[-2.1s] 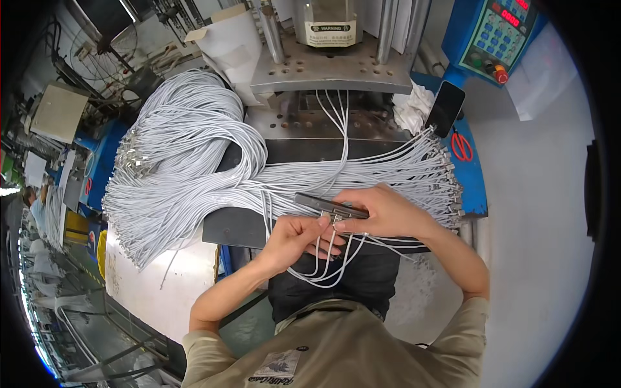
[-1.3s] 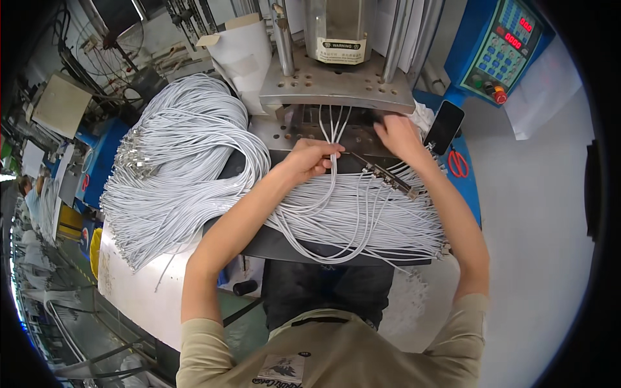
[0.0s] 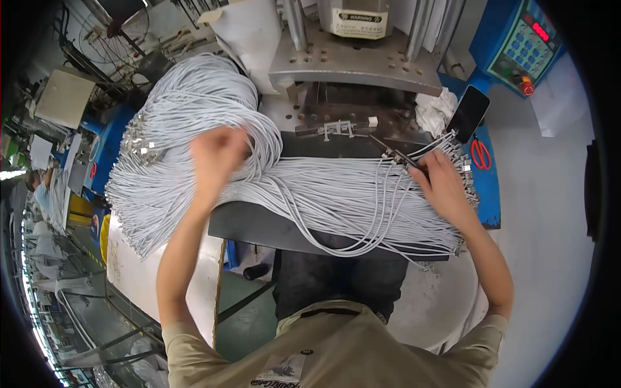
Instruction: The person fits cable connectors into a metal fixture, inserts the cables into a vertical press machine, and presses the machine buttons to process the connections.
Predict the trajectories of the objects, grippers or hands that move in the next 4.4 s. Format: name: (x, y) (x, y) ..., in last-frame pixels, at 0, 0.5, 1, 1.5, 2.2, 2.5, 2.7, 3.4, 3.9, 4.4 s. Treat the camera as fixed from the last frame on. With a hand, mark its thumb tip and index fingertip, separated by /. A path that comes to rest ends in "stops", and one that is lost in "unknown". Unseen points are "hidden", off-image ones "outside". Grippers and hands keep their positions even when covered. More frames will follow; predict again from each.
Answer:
metal fixture bar: (398, 154) (374, 109) hidden hidden hidden hidden hidden hidden hidden hidden
small bunch of white cables: (367, 242) (368, 159) (356, 155) (364, 155) (369, 155) stops
left hand: (244, 127)/(243, 148) (383, 191)/(372, 181) (368, 116)/(353, 113) (365, 121)/(346, 82) (269, 244)/(275, 260) (270, 245)/(277, 260) (278, 250)/(285, 265) (281, 181)/(293, 170) (283, 175)/(286, 167) (296, 179)/(297, 168)
right hand: (413, 166)/(423, 160) (399, 108)/(405, 121) (381, 90)/(376, 75) (367, 108)/(362, 82) (406, 240)/(392, 217) (406, 241)/(393, 217) (405, 245)/(399, 215) (345, 142)/(344, 125) (404, 203)/(391, 183) (318, 178)/(317, 165)

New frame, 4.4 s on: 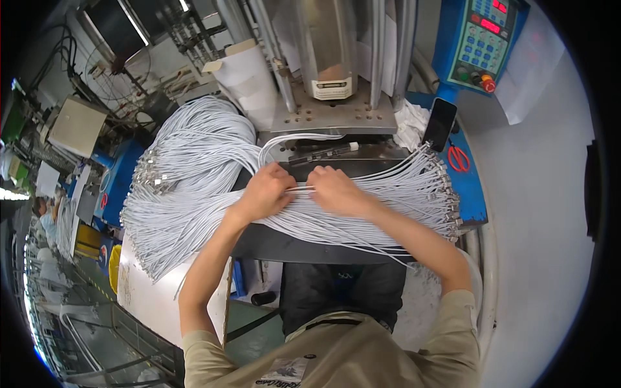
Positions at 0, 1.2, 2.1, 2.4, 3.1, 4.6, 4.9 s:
metal fixture bar: (324, 153) (324, 153) (324, 153) (324, 153) (324, 153) (381, 188) (364, 205)
small bunch of white cables: (302, 189) (339, 217) (277, 195) (314, 213) (358, 222) (326, 282) (330, 282)
left hand: (292, 200)/(293, 191) (337, 220)/(331, 212) (260, 190)/(259, 204) (316, 216)/(306, 220) (357, 230)/(354, 222) (351, 235)/(356, 239) (356, 246)/(359, 245)
right hand: (312, 199)/(310, 188) (383, 211)/(391, 198) (350, 208)/(350, 193) (401, 198)/(400, 187) (429, 202)/(424, 189) (375, 211)/(377, 203) (356, 204)/(365, 219)

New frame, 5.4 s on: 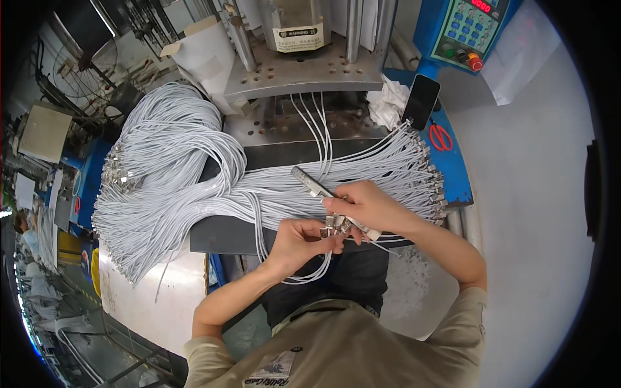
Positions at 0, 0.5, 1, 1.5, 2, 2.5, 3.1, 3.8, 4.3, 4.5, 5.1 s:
metal fixture bar: (334, 202) (331, 202) (324, 202) (324, 193) (318, 202) (332, 190) (347, 187) (356, 153) stops
small bunch of white cables: (326, 150) (326, 150) (326, 150) (326, 150) (326, 150) (326, 150) (326, 150) (314, 150) (273, 196) (185, 166) hidden
small bunch of white cables: (312, 275) (311, 274) (314, 277) (313, 280) (313, 281) (324, 273) (353, 263) (341, 239) (341, 239) (341, 239) (348, 235)
left hand: (337, 240)/(337, 239) (335, 237)/(337, 236) (330, 235)/(335, 237) (322, 223)/(333, 238) (321, 222)/(331, 241) (315, 223)/(313, 208) (301, 185)/(290, 167) (319, 141)/(325, 150) (280, 202)/(285, 215) (146, 153)/(155, 160) (371, 199)/(372, 173)
right hand: (326, 203)/(337, 216) (326, 204)/(334, 218) (331, 200)/(335, 215) (332, 225)/(328, 202) (330, 231)/(327, 207) (338, 210)/(344, 196) (371, 197)/(373, 190) (334, 71)/(336, 61) (297, 118)/(321, 109) (302, 128)/(320, 114) (387, 163)/(397, 163)

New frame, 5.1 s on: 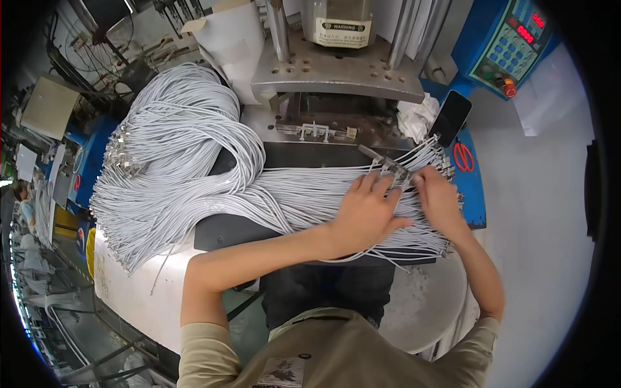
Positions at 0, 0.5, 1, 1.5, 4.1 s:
small bunch of white cables: (364, 247) (348, 172) (349, 161) (276, 120) (276, 120)
left hand: (395, 216)/(400, 189) (366, 133)/(352, 128) (361, 122)/(336, 82) (338, 285)/(348, 257) outside
right hand: (413, 179)/(421, 179) (373, 79)/(375, 67) (358, 113)/(354, 92) (367, 225)/(359, 185) (535, 324)/(528, 318)

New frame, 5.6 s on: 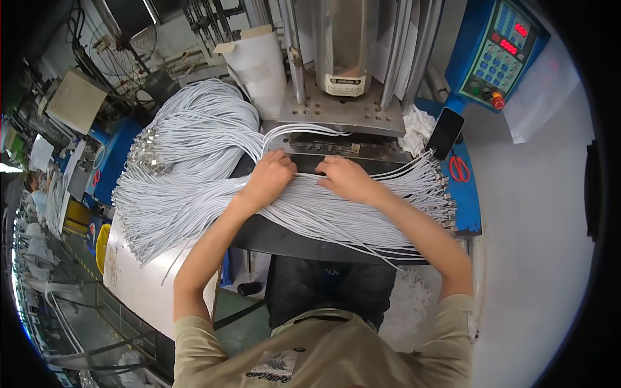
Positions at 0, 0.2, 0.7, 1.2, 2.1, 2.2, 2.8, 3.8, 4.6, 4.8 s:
metal fixture bar: (326, 147) (326, 147) (326, 147) (326, 147) (326, 147) (326, 147) (326, 147) (345, 193) (343, 195) (338, 205)
small bunch of white cables: (307, 177) (304, 172) (317, 175) (310, 190) (288, 164) (277, 161) (309, 267) (307, 273) (314, 273) (315, 276)
left hand: (289, 177)/(290, 173) (293, 180)/(295, 170) (301, 181)/(304, 170) (309, 190)/(306, 184) (253, 156)/(256, 175) (242, 156)/(248, 173) (340, 223)/(344, 227) (339, 235)/(342, 233) (330, 233)/(335, 235) (330, 228)/(335, 233)
right hand: (321, 183)/(319, 171) (318, 181)/(320, 173) (332, 181)/(336, 172) (354, 190)/(361, 182) (363, 185)/(363, 179) (361, 186)/(360, 181) (377, 168)/(370, 154) (349, 195)/(349, 210) (345, 213)/(346, 209) (340, 235)/(344, 210)

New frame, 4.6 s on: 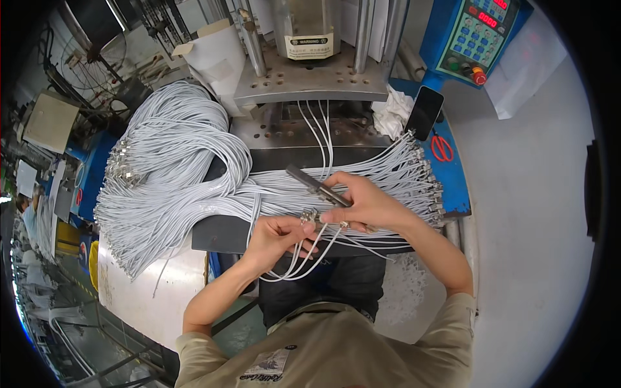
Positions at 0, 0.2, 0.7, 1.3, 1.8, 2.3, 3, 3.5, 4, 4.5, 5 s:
metal fixture bar: (320, 188) (316, 199) (315, 201) (326, 205) (369, 172) (369, 172) (369, 172) (342, 169) (359, 166) hidden hidden
metal fixture bar: hidden hidden hidden hidden hidden (317, 110) (287, 137) (294, 139) stops
small bunch of white cables: (327, 155) (327, 155) (327, 155) (327, 155) (325, 149) (286, 167) (232, 155) (192, 166) hidden hidden hidden
small bunch of white cables: (299, 272) (300, 274) (300, 274) (312, 272) (329, 239) (329, 239) (329, 239) (331, 240) (329, 240) (323, 171) (329, 163)
left hand: (310, 230)/(316, 231) (309, 225)/(315, 228) (309, 226)/(316, 228) (311, 223)/(319, 227) (321, 137)/(317, 136) (293, 155)/(299, 166) (209, 161)/(209, 151) (167, 145)/(175, 146) (337, 194)/(326, 193) (335, 160)/(323, 158) (335, 125)/(318, 106)
right hand: (323, 208)/(324, 202) (320, 232)/(322, 204) (321, 229)/(324, 204) (335, 215)/(338, 202) (340, 96)/(342, 85) (329, 93)/(332, 100) (292, 150)/(300, 139) (338, 175)/(343, 170) (376, 176)/(385, 173) (351, 96)/(353, 98) (344, 101)/(341, 87)

